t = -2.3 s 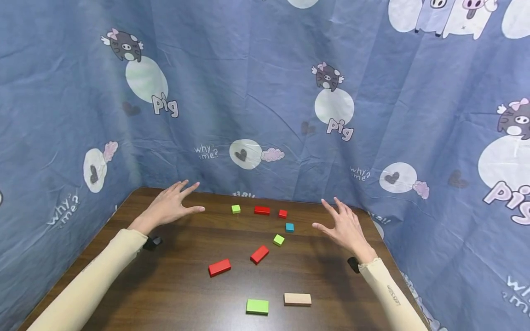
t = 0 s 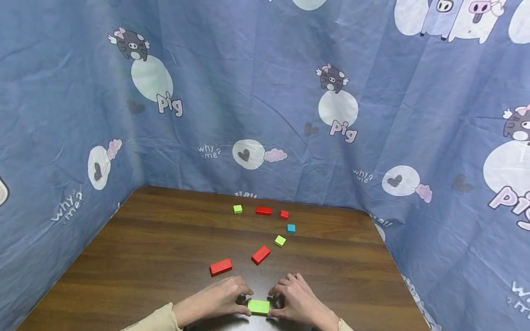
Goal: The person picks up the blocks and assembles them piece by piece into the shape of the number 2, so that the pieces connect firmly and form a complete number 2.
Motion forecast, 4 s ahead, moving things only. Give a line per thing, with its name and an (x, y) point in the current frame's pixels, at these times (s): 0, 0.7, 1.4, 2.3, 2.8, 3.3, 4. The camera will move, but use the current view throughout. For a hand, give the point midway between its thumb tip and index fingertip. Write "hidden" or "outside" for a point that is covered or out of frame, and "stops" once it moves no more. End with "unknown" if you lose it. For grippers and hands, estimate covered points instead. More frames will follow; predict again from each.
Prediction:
green rectangular block: (258, 307) (258, 307) (258, 306) (253, 293) (252, 288) stops
left hand: (244, 302) (244, 307) (245, 306) (238, 293) (238, 289) stops
right hand: (262, 303) (261, 307) (259, 306) (255, 291) stops

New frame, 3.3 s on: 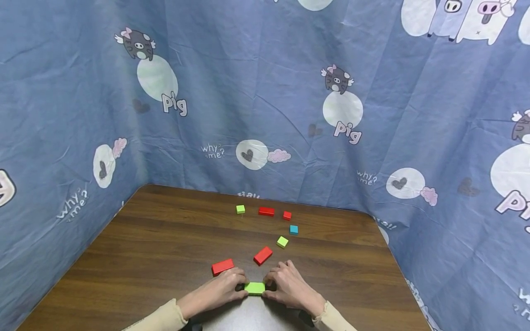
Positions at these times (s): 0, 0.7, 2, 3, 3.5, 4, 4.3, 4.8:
right hand: (256, 288) (256, 288) (280, 272) (290, 299) (290, 301) (293, 299) (294, 295) (292, 291)

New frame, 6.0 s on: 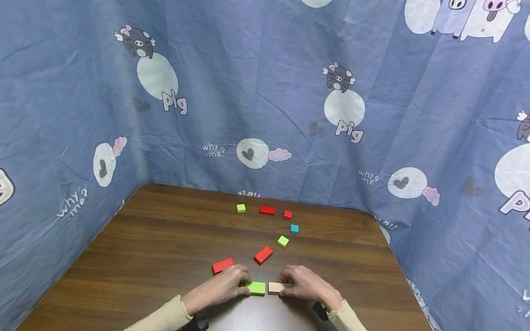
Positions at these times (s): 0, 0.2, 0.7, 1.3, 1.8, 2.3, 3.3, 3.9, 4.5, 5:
left hand: (244, 287) (244, 287) (244, 287) (244, 288) (244, 288) (243, 287) (225, 245) (215, 262) (216, 266) (218, 266)
right hand: (272, 288) (271, 287) (269, 288) (258, 285) (251, 287) stops

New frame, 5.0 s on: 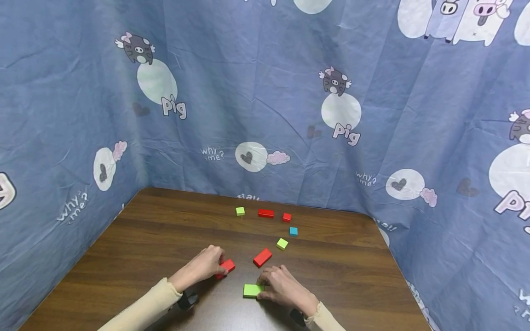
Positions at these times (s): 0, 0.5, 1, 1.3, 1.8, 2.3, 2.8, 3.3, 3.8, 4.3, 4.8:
red rectangular block: (225, 268) (233, 268) (239, 268) (242, 269) (246, 272) stops
left hand: (217, 268) (224, 267) (231, 268) (234, 269) (239, 272) stops
right hand: (251, 289) (250, 290) (250, 290) (250, 290) (251, 290) (251, 290) (248, 289) (258, 265) (263, 248) (257, 253) (258, 252)

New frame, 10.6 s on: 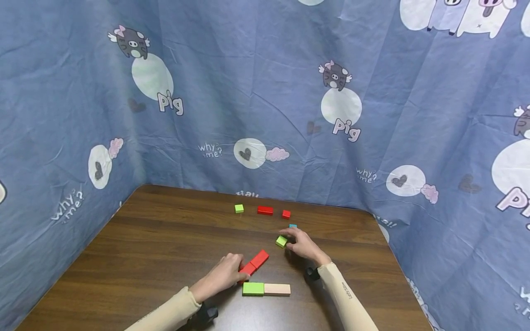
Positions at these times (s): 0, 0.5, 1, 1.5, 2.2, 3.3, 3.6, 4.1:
small green cube block: (282, 241) (281, 242) (280, 242) (275, 244) (271, 245) stops
right hand: (275, 237) (274, 239) (274, 240) (271, 242) (266, 245) (264, 249) stops

